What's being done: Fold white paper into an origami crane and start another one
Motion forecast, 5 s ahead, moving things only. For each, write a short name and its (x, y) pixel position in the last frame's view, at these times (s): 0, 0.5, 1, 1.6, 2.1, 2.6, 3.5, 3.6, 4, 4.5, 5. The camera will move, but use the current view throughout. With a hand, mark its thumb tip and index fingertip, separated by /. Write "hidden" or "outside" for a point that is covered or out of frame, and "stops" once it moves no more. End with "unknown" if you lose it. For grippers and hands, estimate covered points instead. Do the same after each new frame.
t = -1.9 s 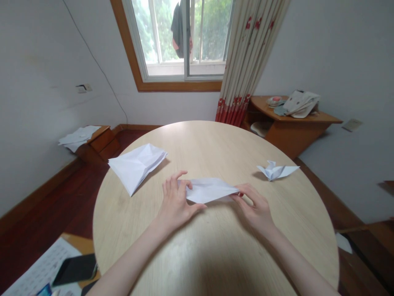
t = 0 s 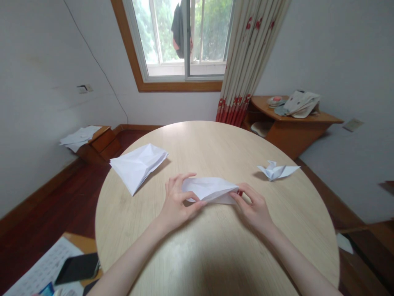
white origami paper sheet: (209, 190) (212, 193) (210, 192) (204, 188) (207, 189) (210, 200) (210, 210) (211, 211) (212, 210) (209, 206) (207, 206)
left hand: (204, 201)/(199, 204) (203, 189)/(207, 189) (201, 186)/(204, 180) (181, 186)/(178, 167) (186, 187)/(187, 190) (198, 199)/(197, 192) (205, 220)/(211, 200) (211, 230)/(211, 199) (205, 209)/(206, 200) (198, 204)/(203, 198) (207, 214)/(203, 195)
right hand: (233, 192)/(232, 195) (234, 194)/(230, 197) (234, 195)/(228, 197) (234, 193)/(233, 196) (234, 190)/(234, 194) (227, 195)/(224, 192) (215, 207)/(215, 189) (216, 205)/(217, 187) (221, 199)/(222, 202) (219, 202)/(214, 191) (218, 207)/(207, 195)

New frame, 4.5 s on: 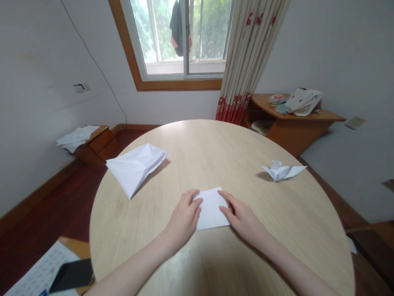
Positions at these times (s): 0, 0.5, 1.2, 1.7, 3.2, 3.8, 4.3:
white origami paper sheet: (211, 209) (209, 209) (207, 204) (202, 211) (209, 207) (211, 211) (212, 211)
left hand: (199, 207)/(204, 200) (209, 218)/(205, 197) (195, 209)/(201, 194) (189, 193)/(189, 186) (205, 230)/(206, 199) (205, 227)/(208, 204) (204, 214)/(205, 212)
right hand: (222, 205)/(216, 193) (220, 210)/(208, 197) (217, 207)/(211, 194) (215, 224)/(205, 219) (214, 226)/(209, 197) (219, 233)/(210, 201) (219, 219)/(211, 206)

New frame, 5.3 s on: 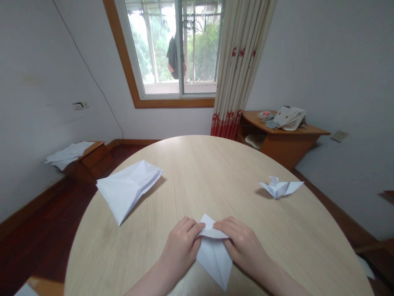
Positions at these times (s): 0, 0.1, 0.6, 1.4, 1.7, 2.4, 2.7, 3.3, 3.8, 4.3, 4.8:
white origami paper sheet: (214, 249) (213, 250) (212, 245) (211, 240) (212, 239) (212, 232) (211, 229) (212, 234) (216, 245) (217, 246) (215, 281)
left hand: (197, 234)/(206, 228) (199, 230)/(206, 228) (199, 227)/(202, 223) (193, 232)/(202, 220) (195, 226)/(200, 212) (222, 269)/(223, 257) (214, 256)/(219, 252) (212, 260)/(218, 255) (221, 287)/(220, 278) (222, 286)/(220, 283) (202, 230)/(199, 224)
right hand: (224, 231)/(212, 231) (222, 228)/(213, 230) (216, 227)/(212, 221) (225, 229)/(213, 220) (225, 228)/(213, 219) (226, 224)/(215, 213) (223, 220)/(216, 209) (225, 220)/(214, 210) (217, 224)/(215, 225) (215, 220)/(221, 230) (207, 240)/(207, 250)

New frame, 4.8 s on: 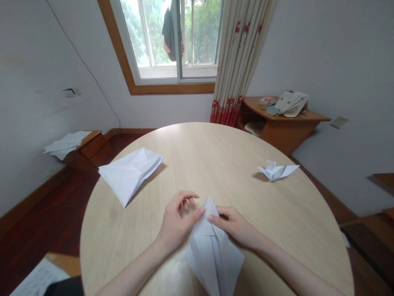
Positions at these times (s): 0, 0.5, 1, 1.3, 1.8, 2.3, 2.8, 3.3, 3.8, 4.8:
white origami paper sheet: (214, 249) (221, 261) (231, 262) (234, 265) (233, 265) (224, 257) (214, 244) (217, 237) (217, 239) (221, 246)
left hand: (203, 208)/(199, 204) (207, 211)/(202, 218) (201, 205)/(201, 214) (204, 208)/(203, 215) (205, 208)/(202, 217) (197, 203)/(195, 211) (188, 196)/(186, 205) (186, 192)/(187, 203) (200, 208)/(199, 200) (200, 206)/(202, 207)
right hand: (207, 216)/(207, 226) (203, 225)/(212, 230) (209, 216)/(212, 226) (209, 217)/(212, 223) (209, 217)/(210, 223) (211, 217)/(213, 223) (213, 216)/(219, 223) (217, 213)/(216, 218) (217, 213)/(214, 218) (214, 215)/(216, 221)

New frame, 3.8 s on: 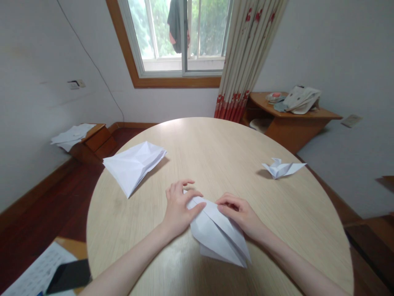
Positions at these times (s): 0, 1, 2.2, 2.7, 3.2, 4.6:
white origami paper sheet: (217, 232) (221, 239) (210, 196) stops
left hand: (202, 202)/(201, 194) (202, 200)/(204, 201) (202, 215)/(214, 206) (205, 214)/(213, 206) (200, 222)/(204, 214) (195, 224)/(204, 213)
right hand: (218, 207)/(215, 212) (215, 209)/(218, 215) (223, 198)/(224, 207) (226, 209)/(210, 203) (227, 215)/(210, 203) (226, 209)/(211, 204)

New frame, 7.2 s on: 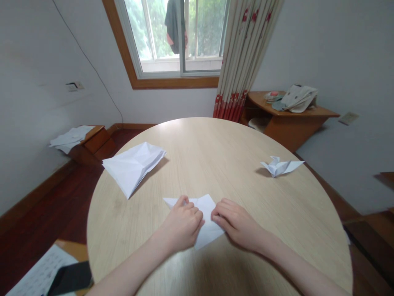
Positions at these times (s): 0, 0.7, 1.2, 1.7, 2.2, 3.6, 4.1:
white origami paper sheet: (204, 219) (203, 220) (203, 219) (207, 214) (209, 211) (206, 204) (206, 197)
left hand: (203, 220)/(198, 225) (203, 222)/(194, 222) (203, 222)/(191, 220) (202, 215)/(195, 218) (198, 211)/(194, 214) (195, 208)/(193, 214) (196, 202)/(193, 206)
right hand: (214, 215)/(214, 222) (213, 216)/(215, 218) (217, 211)/(222, 210) (221, 201)/(228, 202) (224, 199)/(226, 203) (207, 225)/(199, 215) (208, 221)/(200, 206)

